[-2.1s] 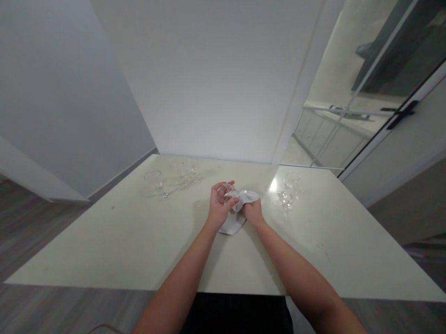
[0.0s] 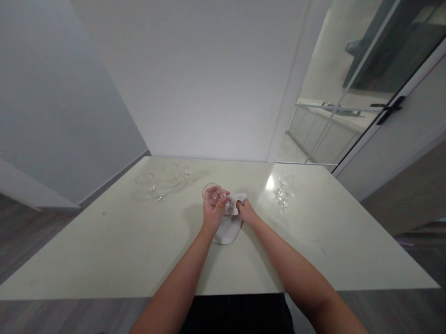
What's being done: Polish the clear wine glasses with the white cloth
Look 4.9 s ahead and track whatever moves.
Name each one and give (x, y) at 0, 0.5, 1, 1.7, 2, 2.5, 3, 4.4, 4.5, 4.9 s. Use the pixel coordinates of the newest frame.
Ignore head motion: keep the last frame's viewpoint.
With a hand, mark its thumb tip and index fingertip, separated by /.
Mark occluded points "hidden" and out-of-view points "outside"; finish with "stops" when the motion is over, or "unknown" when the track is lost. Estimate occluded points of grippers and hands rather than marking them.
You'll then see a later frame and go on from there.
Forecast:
white cloth: (229, 223) (234, 228) (227, 218) (226, 222) (225, 224) (225, 224) (226, 224) (233, 210) (233, 209) (235, 203)
clear wine glass: (217, 198) (228, 201) (288, 205) (289, 206) (289, 209) (288, 207) stops
left hand: (226, 198)/(218, 190) (241, 206)/(226, 192) (294, 221)/(286, 202) (291, 227)/(283, 214) (294, 234)/(283, 221) (299, 240)/(288, 227) (300, 239)/(290, 224) (235, 209)/(237, 204) (197, 189)/(188, 182) (161, 184)/(124, 186)
right hand: (233, 202)/(228, 203) (230, 205)/(230, 207) (229, 210)/(227, 207) (227, 208)/(224, 212) (225, 211)/(225, 214) stops

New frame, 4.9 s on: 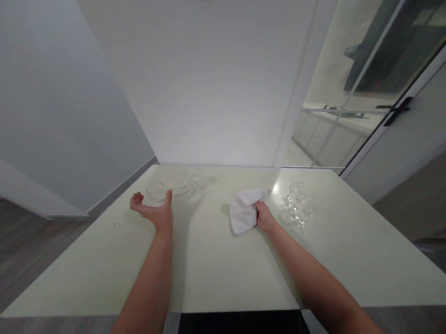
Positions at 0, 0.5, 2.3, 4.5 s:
white cloth: (245, 211) (245, 212) (234, 207) (249, 228)
clear wine glass: (157, 195) (156, 195) (212, 203) (234, 221)
left hand: (171, 193)/(136, 196) (172, 192)/(143, 196) (226, 203)/(216, 196) (241, 212)/(241, 213)
right hand: (252, 199)/(249, 198) (262, 194)/(250, 194) (245, 207)/(251, 190) (239, 207)/(238, 206)

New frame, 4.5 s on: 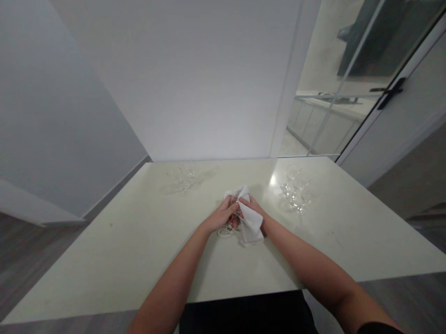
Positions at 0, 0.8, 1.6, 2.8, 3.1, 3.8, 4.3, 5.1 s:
clear wine glass: (233, 212) (236, 207) (234, 203) stops
left hand: (240, 203)/(240, 204) (241, 208)/(243, 204) (231, 197)/(229, 202) (228, 197)/(223, 204) (230, 196)/(226, 204) (234, 200)/(228, 199) (235, 201)/(228, 206) (235, 202)/(230, 203)
right hand: (237, 198)/(236, 198) (250, 189)/(244, 194) unknown

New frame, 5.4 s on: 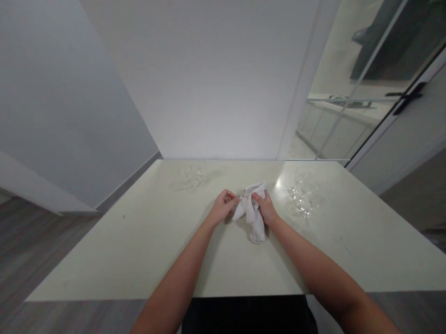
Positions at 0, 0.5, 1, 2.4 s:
left hand: (240, 200)/(235, 201) (239, 197)/(234, 201) (242, 200)/(234, 203) (241, 205)/(241, 192)

